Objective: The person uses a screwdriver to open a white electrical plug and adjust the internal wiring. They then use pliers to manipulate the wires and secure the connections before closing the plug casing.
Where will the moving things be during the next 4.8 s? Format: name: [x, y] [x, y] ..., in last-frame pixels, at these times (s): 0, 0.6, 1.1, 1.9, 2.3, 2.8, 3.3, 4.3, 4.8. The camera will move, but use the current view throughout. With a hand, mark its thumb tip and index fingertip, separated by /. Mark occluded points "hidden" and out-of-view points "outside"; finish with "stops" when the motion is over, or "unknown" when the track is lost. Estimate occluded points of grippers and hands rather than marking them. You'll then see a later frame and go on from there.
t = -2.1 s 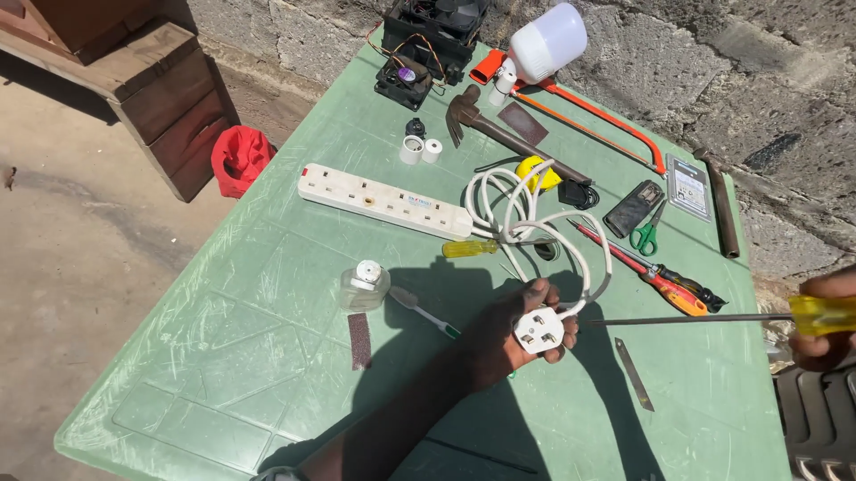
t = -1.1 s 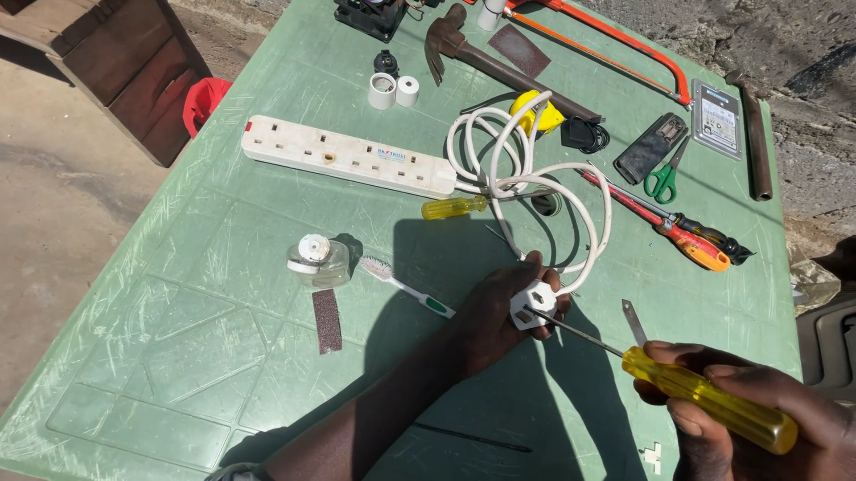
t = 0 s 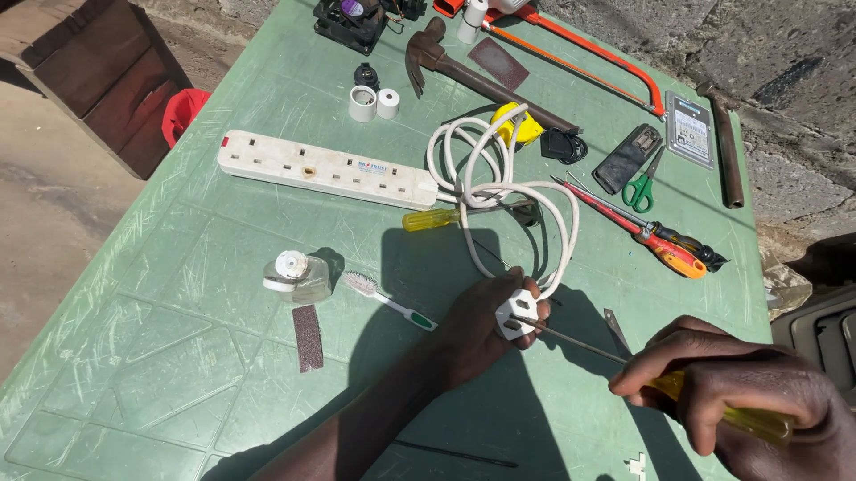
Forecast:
large yellow-handled screwdriver: [655, 378] [637, 355] [634, 347] [613, 303] [624, 311] [621, 314] [623, 325] [595, 339] [595, 339]
white electrical plug with cord: [516, 315] [522, 306] [521, 307] [518, 299] [521, 301] [520, 299] [520, 301] [531, 307] [561, 311]
left hand: [521, 269]/[530, 289] [526, 264]/[533, 284] [524, 266]/[537, 286] [511, 252]/[537, 278] [513, 255]/[539, 282] [512, 252]/[538, 280] [512, 252]/[539, 281] [518, 263]/[537, 283] [518, 263]/[538, 280]
right hand: [672, 421]/[680, 442] [687, 419]/[683, 391] [700, 435]/[713, 359] [675, 336]/[673, 309] [701, 327]/[693, 281] [677, 344]/[685, 328] [688, 372]/[683, 324] [572, 331]/[589, 292] [570, 323]/[578, 303]

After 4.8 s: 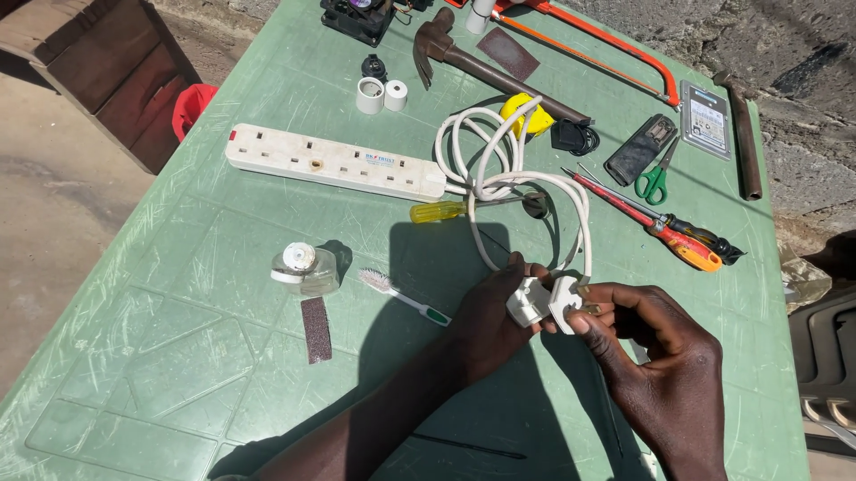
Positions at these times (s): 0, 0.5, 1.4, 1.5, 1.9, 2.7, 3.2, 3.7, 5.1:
white electrical plug with cord: [566, 305] [580, 329] [562, 338] [568, 339] [549, 337] [529, 319] [528, 293] [533, 312] [549, 316]
white plug cover: [527, 302] [510, 299] [471, 280] stops
hollow white plastic socket ring: [369, 95] [369, 95] [369, 95] [369, 95] [369, 95] [369, 95] [369, 95] [369, 95] [404, 119]
left hand: [523, 257]/[543, 274] [515, 249]/[531, 289] [521, 311]/[543, 303] [541, 312]/[547, 305] [545, 324]/[540, 302] [529, 318]/[523, 291] [522, 280]/[518, 273] [527, 310]/[531, 286] [537, 310]/[537, 290]
right hand: [574, 316]/[582, 297] [598, 341]/[592, 306] [574, 357]/[570, 326] [573, 356]/[573, 323] [556, 360]/[555, 323] [570, 365]/[578, 322] [565, 358]/[560, 336] [496, 161]/[488, 151] [400, 149]/[397, 112]

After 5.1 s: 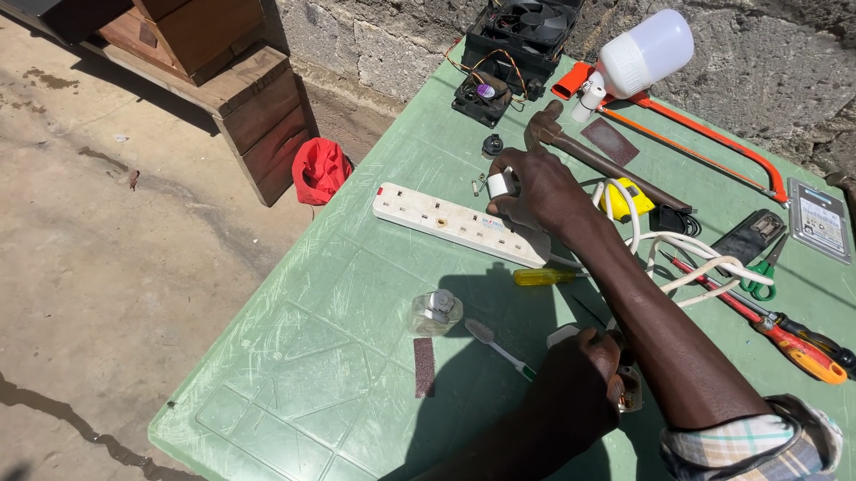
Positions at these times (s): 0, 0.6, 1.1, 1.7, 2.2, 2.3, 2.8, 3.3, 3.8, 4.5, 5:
white electrical plug with cord: [627, 389] [629, 392] [626, 396] [617, 372] [631, 354] [633, 354] [625, 347] [621, 348] [623, 348] [651, 346] [633, 355]
hollow white plastic socket ring: [502, 186] [499, 184] [504, 173] [510, 161] stops
small cartridge fuse: [475, 187] [475, 187] [538, 195] [687, 213] [677, 347] [664, 359] [624, 351] [620, 352] [629, 351] [642, 349] [623, 357]
left hand: [615, 380]/[615, 360] [621, 384]/[616, 361] [614, 394]/[614, 370] [609, 365]/[613, 353] [624, 382]/[645, 340] [621, 382]/[643, 338] [610, 370]/[638, 333] [604, 369]/[637, 334] [599, 366]/[634, 335] [658, 350]/[654, 314] [628, 363]/[625, 322]
right hand: [494, 211]/[496, 179] [506, 203]/[518, 195] [482, 184]/[480, 189] [690, 208]/[683, 196] [689, 354]/[691, 341] [668, 362]/[671, 350] [635, 350]/[633, 342] [627, 369]/[628, 342] [621, 372]/[621, 343] [635, 379]/[650, 333] [624, 384]/[645, 338]

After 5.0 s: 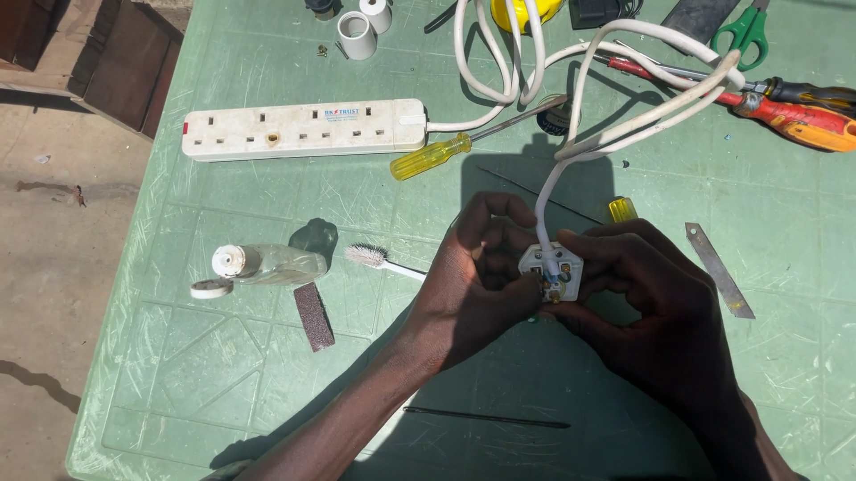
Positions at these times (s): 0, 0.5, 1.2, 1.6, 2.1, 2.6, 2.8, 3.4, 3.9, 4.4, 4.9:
white electrical plug with cord: [551, 273] [549, 258] [534, 251] [553, 260] [562, 258] [563, 265] [574, 272] [570, 273] [564, 269] [570, 274] [576, 280]
small cartridge fuse: [539, 278] [535, 260] [539, 268] [541, 272] [552, 271] [551, 278] [560, 285] hidden hidden hidden hidden
left hand: [544, 286]/[533, 230] [544, 273]/[536, 230] [524, 263]/[529, 204] [526, 257]/[537, 216] [531, 260]/[536, 224] [531, 263]/[540, 235] [535, 268]/[547, 243] [584, 318]/[576, 252] [557, 285]/[562, 247] [555, 287]/[571, 287] [570, 309]/[570, 290]
right hand: [548, 311]/[563, 244] [555, 301]/[578, 216] [582, 277]/[577, 254] [608, 251]/[594, 242] [571, 295]/[571, 235] [571, 314]/[575, 231] [567, 312]/[577, 236] [580, 295]/[579, 240] [579, 293]/[576, 241] [574, 290]/[576, 245] [578, 288]/[582, 248]

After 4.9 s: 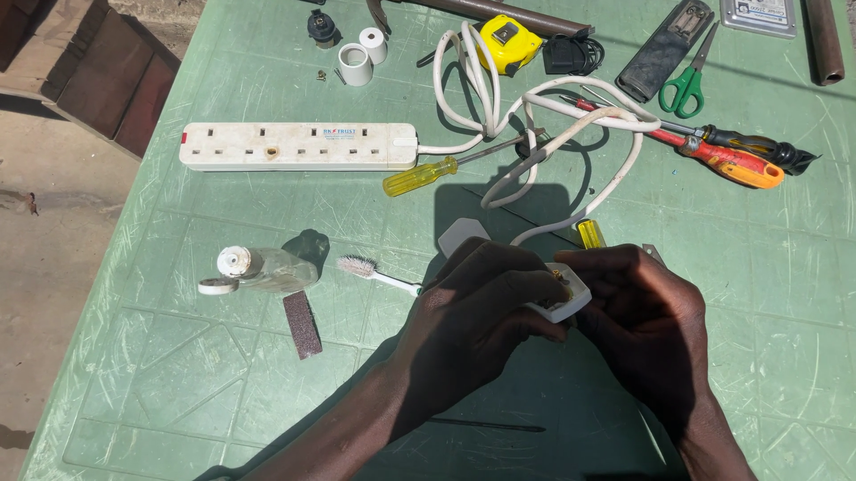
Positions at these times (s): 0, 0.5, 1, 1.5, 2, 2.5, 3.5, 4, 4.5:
large yellow-handled screwdriver: [591, 237] [591, 237] [591, 237] [591, 237] [591, 237] [591, 237] [685, 295] [646, 278] [652, 278]
white electrical plug with cord: [562, 291] [557, 302] [566, 315] [558, 295] [534, 287] [469, 238] [497, 271] stops
small cartridge fuse: hidden hidden hidden [546, 302] [501, 273] [452, 242] hidden hidden hidden
left hand: [558, 315]/[559, 298] [554, 332]/[563, 274] [566, 343]/[579, 317] [560, 318]/[542, 282] [542, 300]/[538, 268] [475, 255]/[484, 218] [488, 276]/[502, 275] [492, 282]/[503, 275] [494, 281]/[508, 273]
right hand: [562, 300]/[565, 264] [563, 302]/[569, 270] [568, 306]/[578, 281] [573, 289]/[588, 274] [554, 288]/[563, 277] [702, 211]/[722, 209] [771, 278]/[808, 195] [732, 264]/[733, 199] [734, 261]/[731, 199]

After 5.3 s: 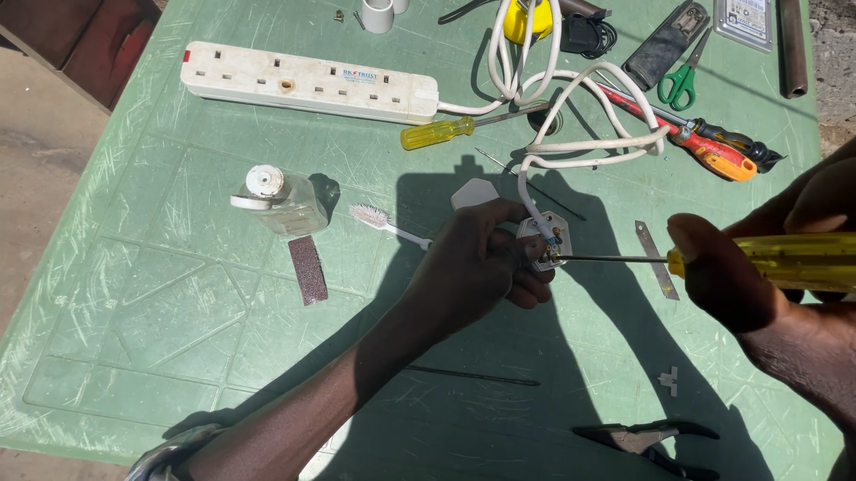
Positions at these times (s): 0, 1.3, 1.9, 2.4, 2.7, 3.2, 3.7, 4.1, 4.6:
large yellow-handled screwdriver: [729, 261] [719, 273] [748, 231] [708, 226] [702, 233] [690, 237] [782, 204] [720, 213] [712, 201]
white electrical plug with cord: [544, 242] [546, 241] [552, 243] [551, 244] [551, 247] [549, 249] [550, 258] [553, 258] [556, 262]
left hand: [543, 245]/[547, 242] [543, 245]/[548, 242] [543, 247]/[552, 248] [541, 247]/[551, 247] [541, 251]/[553, 247] [539, 248]/[552, 251] [542, 262]/[555, 258] stops
right hand: [787, 236]/[753, 217] [689, 238]/[723, 222] [808, 258]/[795, 172] [787, 245]/[787, 147] [757, 240]/[784, 144] [775, 257]/[734, 167] [837, 201]/[791, 184] [790, 184]/[792, 139] [768, 194]/[787, 129]

